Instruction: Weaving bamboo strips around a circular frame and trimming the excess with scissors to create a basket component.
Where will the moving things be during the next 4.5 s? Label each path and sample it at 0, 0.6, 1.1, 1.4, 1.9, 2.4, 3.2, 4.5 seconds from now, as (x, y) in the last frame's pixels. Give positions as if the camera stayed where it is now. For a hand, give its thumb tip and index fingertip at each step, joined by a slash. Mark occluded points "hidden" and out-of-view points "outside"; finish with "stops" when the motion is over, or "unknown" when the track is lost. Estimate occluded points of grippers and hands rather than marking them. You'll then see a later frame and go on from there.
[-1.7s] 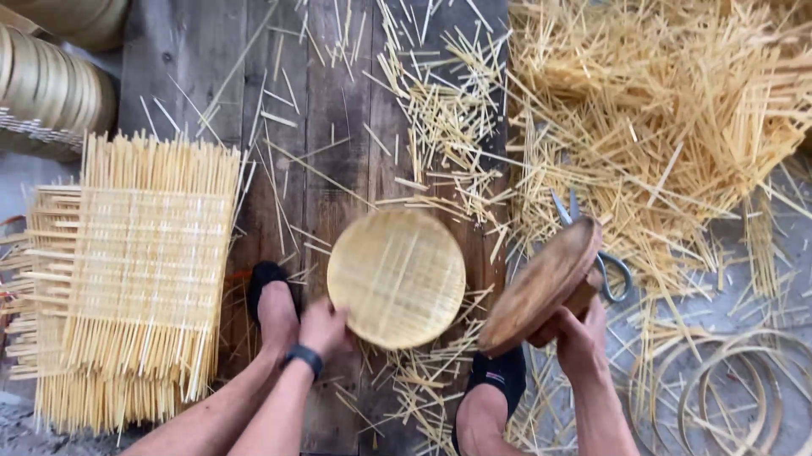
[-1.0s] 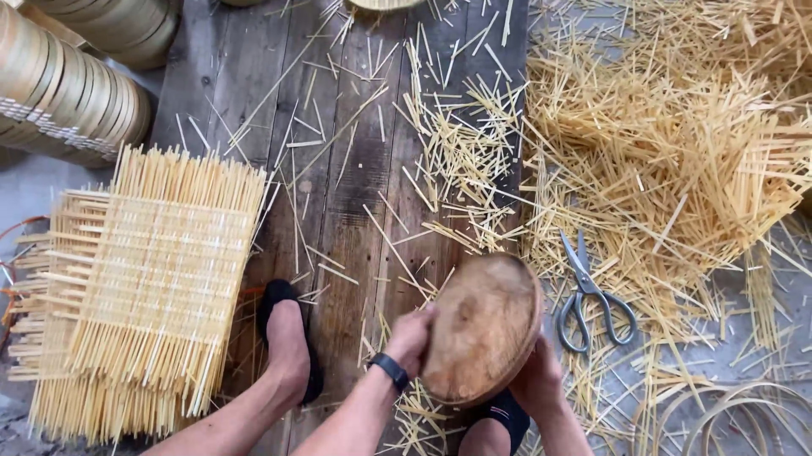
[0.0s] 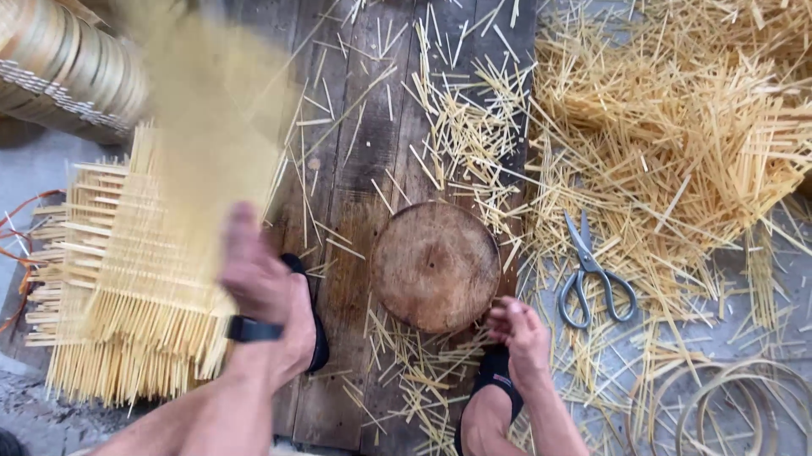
woven bamboo mat: (213, 133) (439, 272) (440, 267) (444, 266) (446, 256) (454, 251) (441, 269) (441, 269)
thin bamboo hoop: hidden hidden hidden hidden hidden (765, 444) (530, 271) (488, 397)
left hand: (254, 245)/(243, 207) (410, 295)/(374, 253) (418, 298)/(382, 262) (420, 295)/(387, 260) (429, 327)/(452, 284) (442, 337)/(466, 284) (392, 214)/(441, 240) (433, 247)/(437, 307)
right hand: (513, 307)/(504, 301) (528, 309)/(528, 298) (478, 298)/(505, 269) (481, 301)/(510, 274) (487, 304)/(518, 275) (686, 448)/(707, 452) (659, 285)/(644, 288) (449, 311)/(452, 308)

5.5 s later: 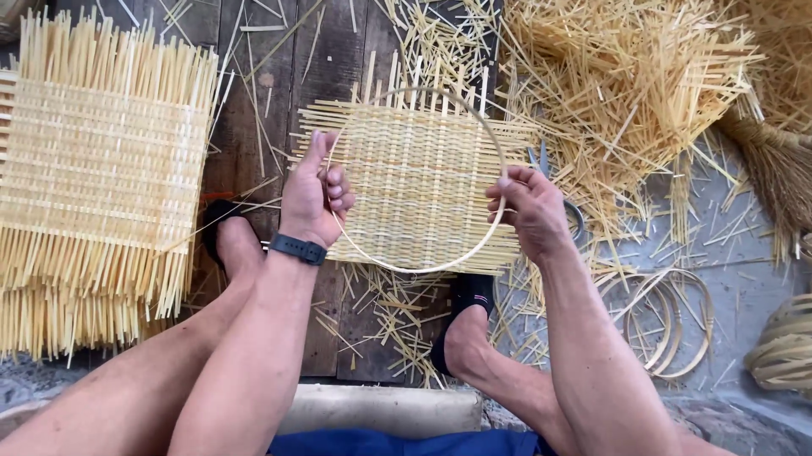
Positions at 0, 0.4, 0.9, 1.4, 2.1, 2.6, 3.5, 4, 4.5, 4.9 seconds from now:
woven bamboo mat: (412, 185) (412, 185) (412, 185) (412, 185) (409, 171) (407, 168) (411, 151) (415, 157) (409, 151) (403, 164)
thin bamboo hoop: (416, 180) (405, 195) (407, 192) (404, 196) (408, 188) (407, 191) (411, 182) (411, 182) (410, 182) (407, 191)
left hand: (323, 136)/(343, 148) (336, 181)/(332, 173) (340, 190)/(334, 184) (339, 195)/(331, 191) (368, 146)/(358, 124) (398, 120)/(401, 115) (410, 96)/(404, 110) (417, 93)/(408, 112) (357, 100)/(349, 92) (344, 130)/(347, 155)
right hand: (503, 179)/(502, 175) (472, 198)/(476, 172) (472, 190)/(480, 183) (467, 195)/(476, 189) (432, 202)/(454, 160) (369, 265)/(369, 208) (430, 112)/(428, 113) (464, 115)/(464, 136) (372, 96)/(383, 93) (350, 113)/(374, 120)

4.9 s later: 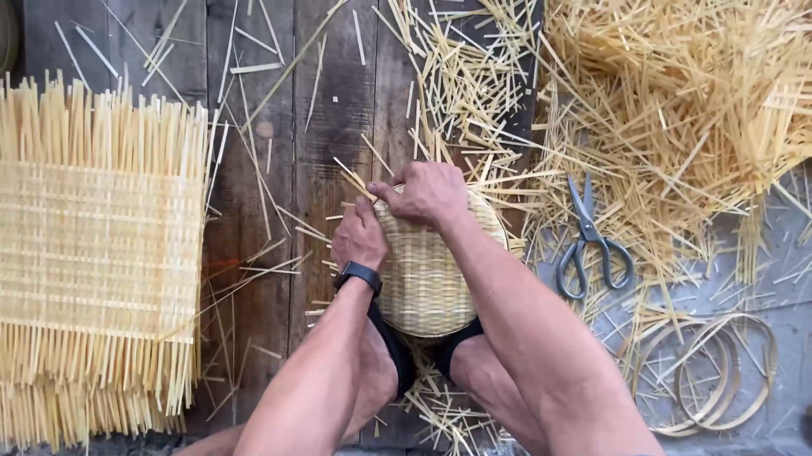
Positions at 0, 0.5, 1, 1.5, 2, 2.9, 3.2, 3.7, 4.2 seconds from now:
round wooden mold: hidden hidden (440, 254) (445, 248) (445, 243) (441, 250) (440, 252) (449, 255) (455, 247)
woven bamboo mat: (431, 257) (479, 237) (439, 253) (444, 248) (444, 243) (440, 249) (439, 251) (448, 255) (453, 246)
thin bamboo hoop: (434, 260) (486, 217) (436, 254) (442, 250) (441, 245) (439, 251) (438, 254) (446, 257) (451, 248)
gray metal scissors: (589, 233) (589, 233) (574, 241) (573, 267) (593, 296) (559, 329) (515, 265) (540, 245) (549, 222)
left hand: (361, 193)/(365, 212) (471, 218)/(419, 193) (419, 334)/(418, 333) (466, 287)/(463, 210) (468, 282)/(457, 217) (478, 267)/(441, 206) (471, 266)/(436, 208) (464, 275)/(452, 209) (455, 287)/(469, 223)
right hand: (367, 184)/(395, 182) (733, 303)/(728, 297) (578, 283)/(610, 265) (570, 305)/(576, 292) (574, 311)/(577, 319) (547, 347)/(570, 340) (520, 301)/(546, 290) (568, 259)/(579, 262) (550, 245)/(584, 240)

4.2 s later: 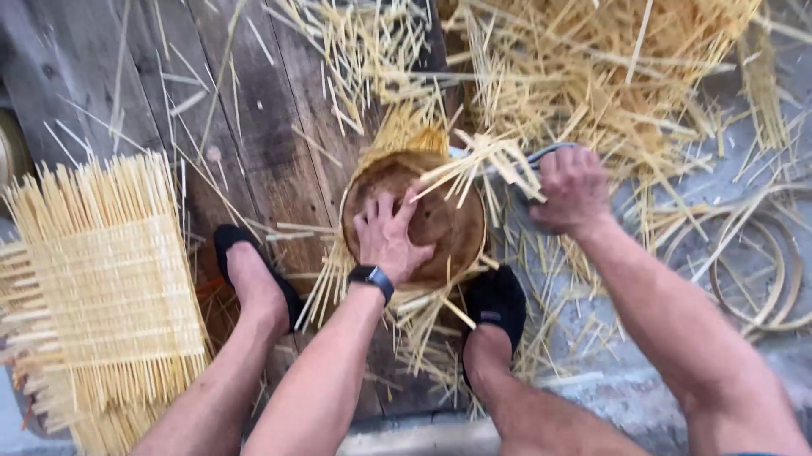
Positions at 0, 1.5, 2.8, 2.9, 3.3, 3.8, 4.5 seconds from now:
round wooden mold: (414, 220) (403, 240) (405, 252) (409, 247) (401, 242) (406, 243) (399, 239)
woven bamboo mat: (414, 220) (398, 240) (403, 248) (407, 245) hidden hidden hidden
thin bamboo hoop: (414, 223) (403, 241) (405, 252) (409, 247) (401, 242) (406, 243) (399, 239)
gray metal scissors: (523, 167) (495, 176) (490, 192) (479, 184) (479, 186) (472, 178) (484, 183)
left hand: (430, 258)/(417, 194) (425, 291)/(430, 242) (405, 288)/(423, 214) (404, 289)/(429, 216) (449, 260)/(408, 218) (438, 283)/(427, 233) (435, 281)/(427, 236)
right hand: (520, 189)/(552, 173) (518, 179)/(530, 180) (522, 196)/(534, 186) (501, 197)/(523, 173) (490, 196)/(524, 171) (485, 195)/(516, 170) (509, 196)/(530, 179)

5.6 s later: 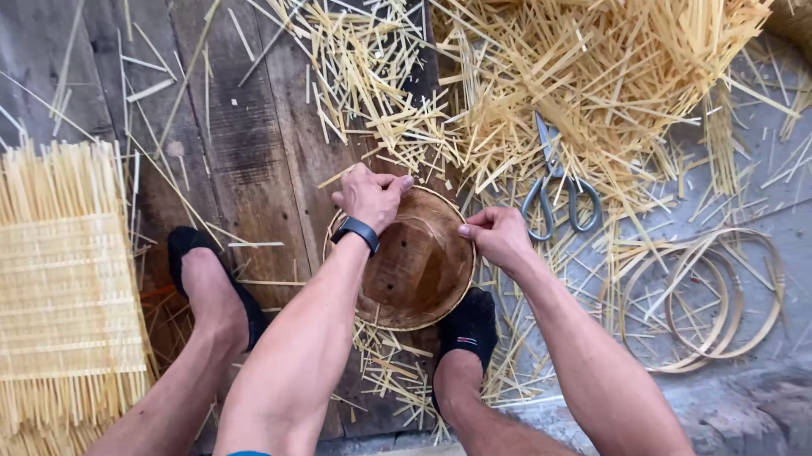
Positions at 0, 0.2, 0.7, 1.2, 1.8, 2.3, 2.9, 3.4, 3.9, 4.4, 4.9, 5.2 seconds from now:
round wooden mold: (403, 257) (402, 268) (404, 263) (403, 230) (386, 235) (425, 282) (434, 297) (514, 292) (467, 306) (392, 276) (380, 267) hidden
woven bamboo mat: hidden hidden hidden hidden hidden hidden (416, 276) (336, 302) outside hidden hidden hidden
thin bamboo hoop: (403, 257) (401, 269) (401, 267) (399, 235) (380, 243) (403, 279) (410, 281) (336, 302) outside hidden hidden hidden
woven bamboo mat: (61, 296) (61, 296) (61, 296) (61, 296) (61, 296) (61, 296) (61, 296) (61, 296) (61, 296) (65, 332) outside (385, 278)
left hand: (410, 182)/(398, 188) (401, 186)/(392, 193) (341, 247)/(329, 247) (356, 270)/(362, 269) (348, 288)/(338, 266) (388, 319)/(375, 288) (365, 309)/(376, 276) (328, 349)/(339, 346) (402, 266)/(411, 291) (175, 308)/(104, 296) (28, 386)/outside (376, 378)/(398, 343)
right hand: (460, 228)/(467, 230) (461, 239)/(468, 233) (468, 266)/(474, 258) (458, 265)/(457, 274) (447, 261)/(468, 245) (434, 307)/(428, 283) (444, 323)/(442, 288) (553, 311)/(531, 292) (516, 315)/(489, 291) (455, 288)/(442, 270) (489, 272)/(480, 259) (514, 269)/(491, 261)

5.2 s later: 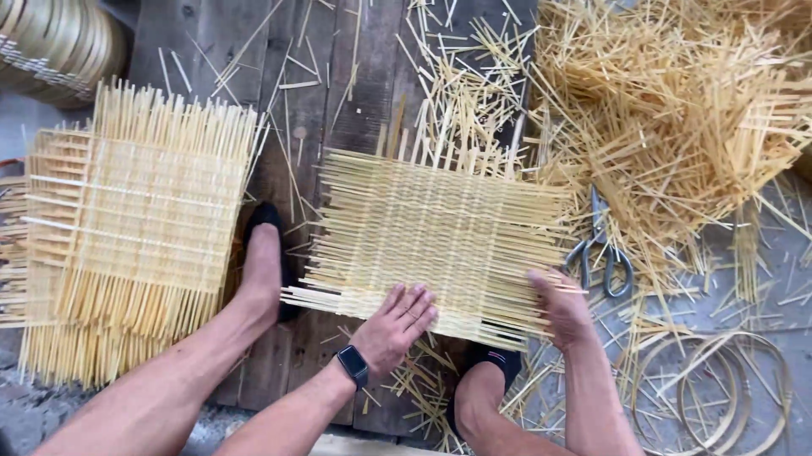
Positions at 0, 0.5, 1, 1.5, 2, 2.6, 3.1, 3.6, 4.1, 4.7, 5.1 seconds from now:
woven bamboo mat: (438, 247) (435, 244) (446, 243) (448, 237) (447, 238) (459, 238) stops
thin bamboo hoop: hidden hidden hidden hidden (742, 391) outside (555, 301) (530, 379) (513, 302) (490, 271) (469, 233)
left hand: (403, 333)/(434, 305) (409, 271)/(377, 231) (418, 271)/(394, 230) (425, 308)/(455, 262) (437, 313)/(467, 263) (485, 281)/(472, 234) (458, 205)/(494, 229) (464, 206)/(458, 276) (456, 201)/(468, 230) (417, 184)/(410, 213) (376, 191)/(391, 195)
right hand: (555, 267)/(533, 259) (530, 272)/(551, 263) (484, 281)/(513, 256) (485, 280)/(516, 255) (681, 361)/(720, 371) outside (653, 214)/(643, 197) (481, 279)/(490, 278) (542, 205)/(556, 190) (608, 212)/(615, 255) (552, 237)/(559, 226)

